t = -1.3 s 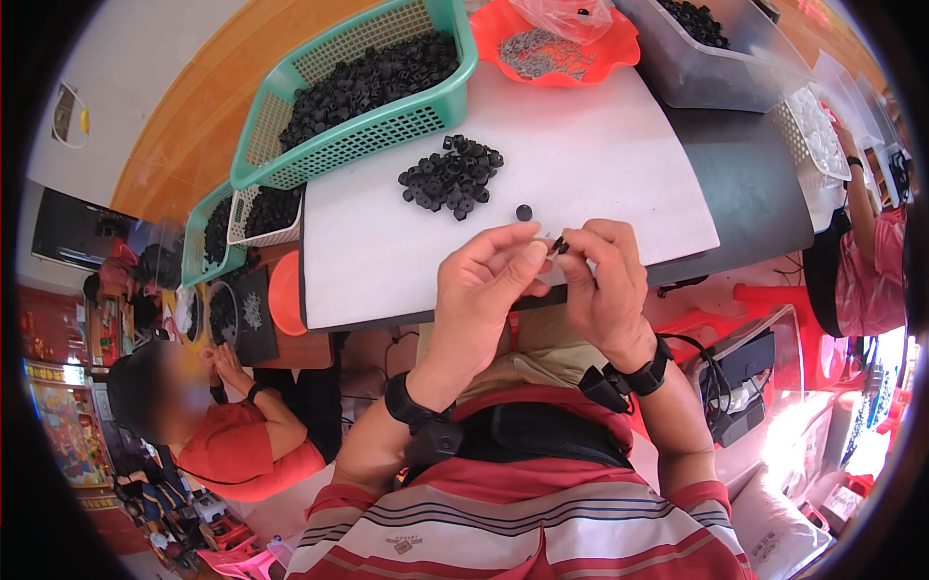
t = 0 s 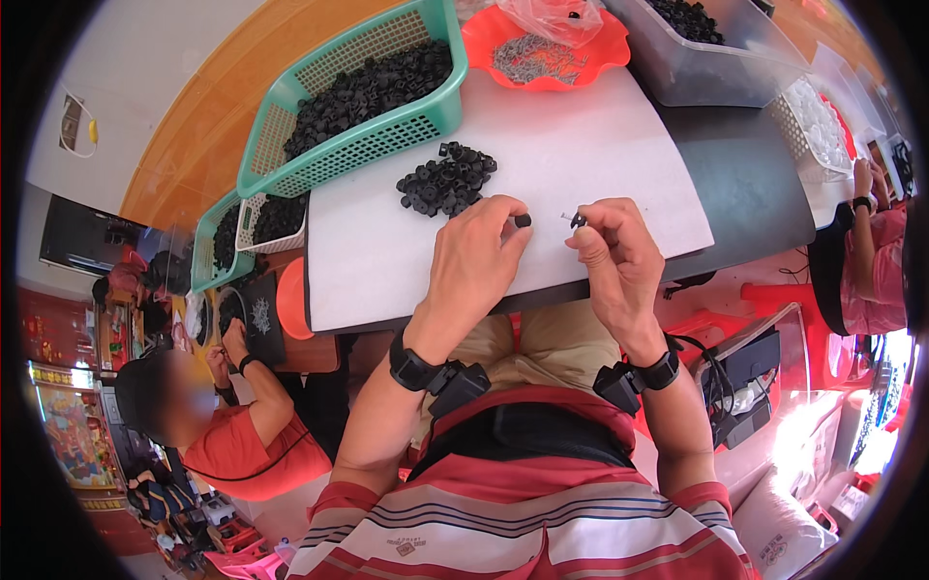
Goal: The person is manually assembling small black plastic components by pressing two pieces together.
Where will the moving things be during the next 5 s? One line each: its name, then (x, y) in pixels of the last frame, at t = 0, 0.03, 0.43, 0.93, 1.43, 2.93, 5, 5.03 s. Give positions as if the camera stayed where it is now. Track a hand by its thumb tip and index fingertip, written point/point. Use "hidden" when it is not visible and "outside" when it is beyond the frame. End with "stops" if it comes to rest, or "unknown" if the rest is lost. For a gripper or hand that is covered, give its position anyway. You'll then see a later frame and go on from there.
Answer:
black plastic piece with metal pin: (578, 220) (578, 220) (577, 221) (576, 223) (565, 229) (546, 241) hidden hidden
round black plastic cap: (523, 220) (523, 220) (530, 222) (538, 231) (526, 229) (538, 236) hidden hidden
left hand: (524, 234)/(518, 214) (525, 234)/(519, 214) (532, 231)/(529, 220) (526, 233)/(534, 222) (508, 231)/(515, 218) (522, 239)/(535, 227) (530, 265)/(531, 251) (529, 266)/(529, 253)

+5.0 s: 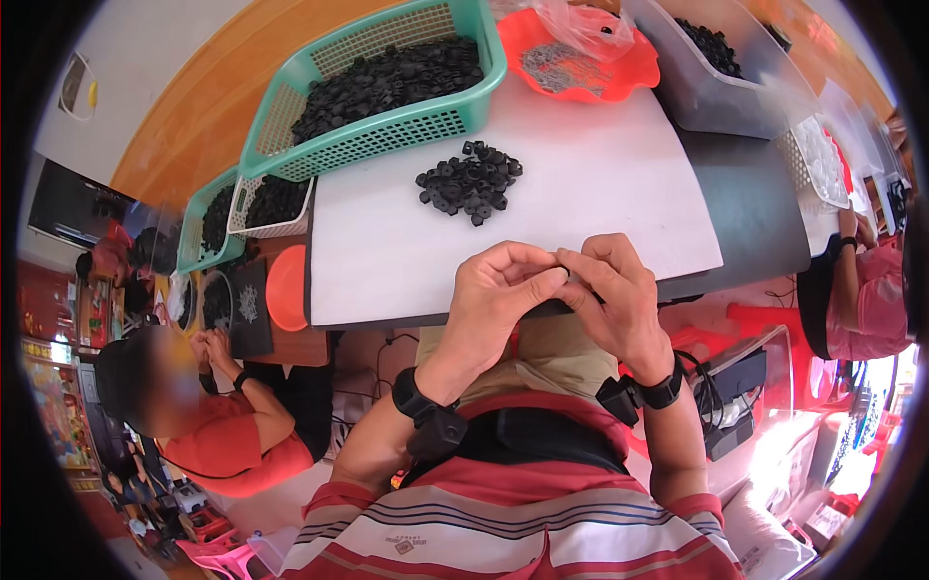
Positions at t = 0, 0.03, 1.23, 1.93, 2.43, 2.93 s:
left hand: (553, 273)/(554, 259) (552, 274)/(552, 261) (340, 103)/(329, 90) (459, 234)/(453, 220) (464, 240)/(459, 225) (472, 245)/(469, 231)
right hand: (560, 285)/(564, 251) (559, 287)/(562, 254) (551, 279)/(549, 247) (519, 217)/(514, 198) (517, 217)/(514, 203) (535, 218)/(529, 196)

